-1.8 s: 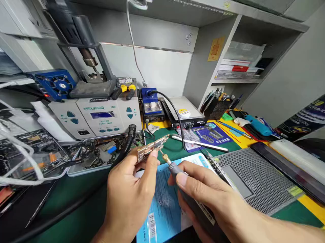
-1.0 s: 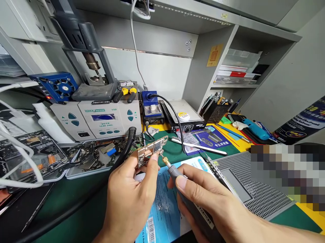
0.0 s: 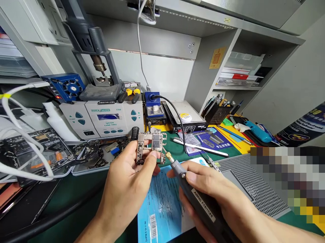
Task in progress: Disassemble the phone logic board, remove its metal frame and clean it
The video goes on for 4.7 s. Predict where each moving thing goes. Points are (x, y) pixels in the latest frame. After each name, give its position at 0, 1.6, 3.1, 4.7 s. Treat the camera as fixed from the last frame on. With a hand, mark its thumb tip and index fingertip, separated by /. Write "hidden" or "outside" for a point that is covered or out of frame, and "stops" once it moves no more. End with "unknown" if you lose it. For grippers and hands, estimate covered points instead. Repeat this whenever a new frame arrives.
phone logic board: (151, 145) hidden (164, 198) (164, 193)
gray rotary grinding pen: (199, 200) (259, 167) (195, 162) (207, 157)
right hand: (181, 169)/(177, 181) (176, 177)/(194, 195) (162, 170)/(170, 193) (165, 173)/(190, 203)

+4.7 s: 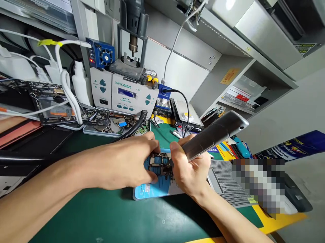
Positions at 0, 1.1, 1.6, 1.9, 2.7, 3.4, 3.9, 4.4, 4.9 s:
gray rotary grinding pen: (207, 139) (209, 140) (210, 139) (197, 139) (185, 141) (187, 139) stops
right hand: (172, 144)/(185, 167) (171, 146)/(185, 168) (172, 146)/(186, 167) (170, 148)/(182, 162) (171, 148)/(181, 156) stops

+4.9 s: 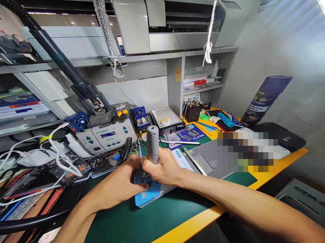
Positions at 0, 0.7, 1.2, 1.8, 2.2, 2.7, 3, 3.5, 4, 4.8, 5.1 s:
left hand: (145, 184)/(150, 168) (145, 183)/(148, 169) (146, 183)/(149, 168) (144, 184)/(146, 171) (145, 183)/(147, 171) (146, 183)/(149, 167) (145, 183)/(149, 168) (146, 183)/(150, 164) (146, 183)/(152, 162) stops

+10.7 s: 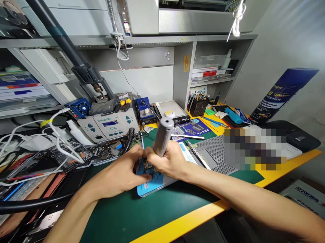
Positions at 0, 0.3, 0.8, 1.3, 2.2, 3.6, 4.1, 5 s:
phone logic board: hidden (155, 164) (155, 165) (158, 165) (160, 166) (170, 159) stops
gray rotary grinding pen: (161, 140) (192, 116) (188, 115) (187, 115) (178, 115) (178, 120) (183, 121) (182, 124)
right hand: (148, 153)/(161, 156) (173, 117)/(179, 131) (174, 116)/(180, 127) (174, 117)/(181, 128) (166, 124)/(169, 131) (167, 120)/(173, 133) (171, 113)/(170, 135) unknown

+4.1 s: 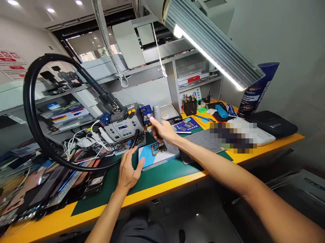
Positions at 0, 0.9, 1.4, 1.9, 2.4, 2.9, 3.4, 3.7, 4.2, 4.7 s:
gray rotary grinding pen: (158, 122) (157, 124) (157, 125) (154, 125) (148, 130) (146, 132) stops
left hand: (142, 159)/(138, 149) (134, 157)/(132, 154) (155, 155)/(155, 147) (153, 154)/(154, 145) (154, 155)/(154, 145) (153, 155)/(155, 146) (153, 155)/(155, 147) (153, 154)/(155, 147) (153, 155)/(156, 150) (153, 155)/(157, 150)

